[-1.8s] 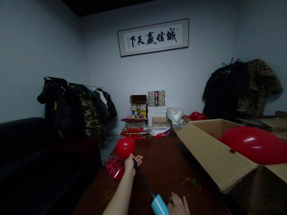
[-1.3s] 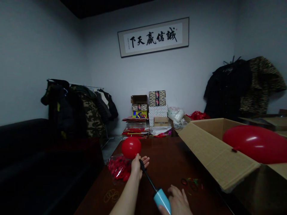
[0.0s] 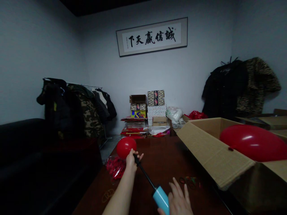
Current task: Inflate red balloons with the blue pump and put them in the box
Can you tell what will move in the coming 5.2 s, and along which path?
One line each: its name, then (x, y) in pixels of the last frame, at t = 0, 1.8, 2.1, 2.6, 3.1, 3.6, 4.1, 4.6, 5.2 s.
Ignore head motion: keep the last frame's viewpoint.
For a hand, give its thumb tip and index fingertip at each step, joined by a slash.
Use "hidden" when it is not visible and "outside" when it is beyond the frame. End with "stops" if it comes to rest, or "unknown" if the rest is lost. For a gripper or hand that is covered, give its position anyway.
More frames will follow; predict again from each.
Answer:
red balloon: (126, 148) (136, 143) (134, 144) (125, 148) (131, 145) (137, 147) (130, 145) (134, 145) (137, 148)
blue hand pump: (160, 197) (155, 184) (152, 182) (156, 189) (160, 197) (154, 188) (157, 191) (160, 195) (155, 188)
left hand: (133, 149)/(134, 153) (143, 150)/(144, 158) (142, 149)/(143, 157) (135, 148)/(135, 154) (140, 149)/(140, 156) (144, 153)/(144, 161) (137, 149)/(136, 156) (143, 153)/(142, 160) (144, 154)/(144, 161)
right hand: (160, 208)/(167, 198) (156, 187)/(160, 184) (153, 184)/(157, 181) unknown

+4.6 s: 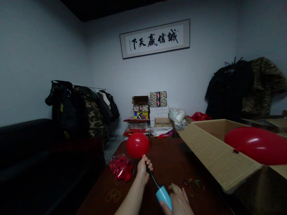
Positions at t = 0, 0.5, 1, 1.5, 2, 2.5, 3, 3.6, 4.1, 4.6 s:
red balloon: (138, 145) (140, 148) (131, 149) (137, 146) (139, 151) (133, 144) (135, 148) (139, 152) (128, 147) (136, 147)
blue hand pump: (163, 196) (158, 189) (161, 192) (163, 195) (159, 189) (161, 194) (163, 200) (159, 191) (160, 193) (160, 195)
left hand: (146, 153)/(145, 161) (147, 154)/(147, 161) (138, 152)/(138, 157) (145, 156)/(146, 162) (149, 159)/(149, 166) (142, 151)/(142, 156) (144, 155)/(144, 161) (150, 159)/(151, 167) (139, 151)/(139, 157) (144, 153)/(144, 160)
right hand: (162, 200)/(167, 198) (158, 192)/(162, 190) unknown

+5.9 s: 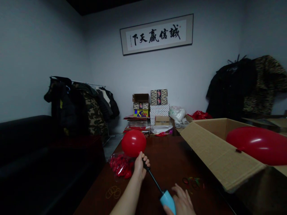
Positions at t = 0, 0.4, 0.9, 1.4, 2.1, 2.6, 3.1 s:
red balloon: (134, 143) (140, 144) (139, 142) (141, 151) (142, 154) (136, 148) (143, 147)
blue hand pump: (167, 200) (156, 183) (160, 191) (164, 200) (162, 193) stops
left hand: (143, 151)/(142, 158) (148, 154)/(148, 161) (145, 149)/(145, 155) (147, 153)/(147, 159) (150, 157)/(151, 164) (145, 152)/(145, 157) (150, 157)/(151, 164)
right hand: (164, 204)/(171, 202) (156, 183)/(160, 181) unknown

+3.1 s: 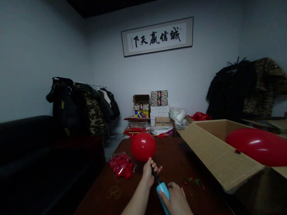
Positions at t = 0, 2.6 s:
red balloon: (143, 147) (144, 154)
blue hand pump: (163, 192) (172, 210)
right hand: (162, 190)/(165, 191) (171, 202)/(174, 205)

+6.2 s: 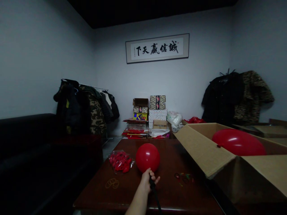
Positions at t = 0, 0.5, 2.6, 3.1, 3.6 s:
red balloon: (148, 158) (147, 160) (142, 161) (152, 149) (141, 156)
blue hand pump: hidden hidden hidden (166, 203) (168, 197)
left hand: (150, 168)/(150, 172) (152, 170)/(152, 174) (152, 162)/(152, 168) (151, 156)/(150, 161) (152, 156)/(151, 162)

